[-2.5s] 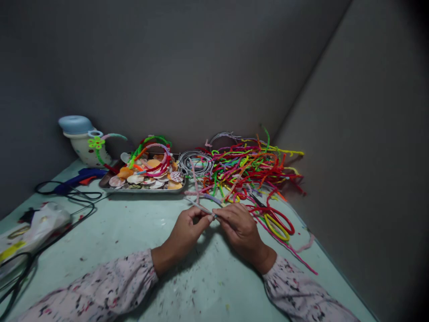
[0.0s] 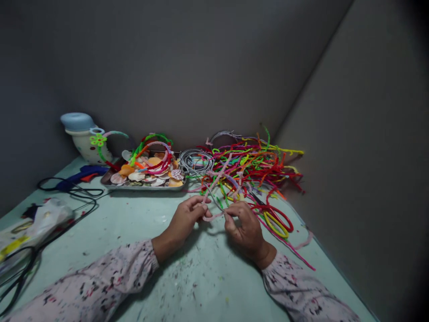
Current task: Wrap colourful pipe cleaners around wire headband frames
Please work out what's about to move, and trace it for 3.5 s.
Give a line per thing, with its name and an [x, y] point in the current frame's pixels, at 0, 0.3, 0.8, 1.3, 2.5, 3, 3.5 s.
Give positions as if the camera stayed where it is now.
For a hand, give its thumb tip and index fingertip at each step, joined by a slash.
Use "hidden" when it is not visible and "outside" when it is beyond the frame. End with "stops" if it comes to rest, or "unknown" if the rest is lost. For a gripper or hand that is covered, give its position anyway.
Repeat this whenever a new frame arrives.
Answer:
light pink pipe cleaner: [204, 204] [188, 187] [169, 190] [168, 246] [172, 244] [174, 228] [177, 200]
grey wire headband frame: [226, 178] [229, 176] [219, 184] [214, 196] stops
left hand: [209, 204]/[210, 202] [206, 205]/[206, 199] [209, 211]/[215, 203] [217, 217]/[217, 212] [218, 220]/[214, 218] stops
right hand: [229, 215]/[225, 215] [234, 207]/[231, 206] [229, 214]/[226, 213] [224, 218]/[221, 219] [223, 221]/[220, 220] stops

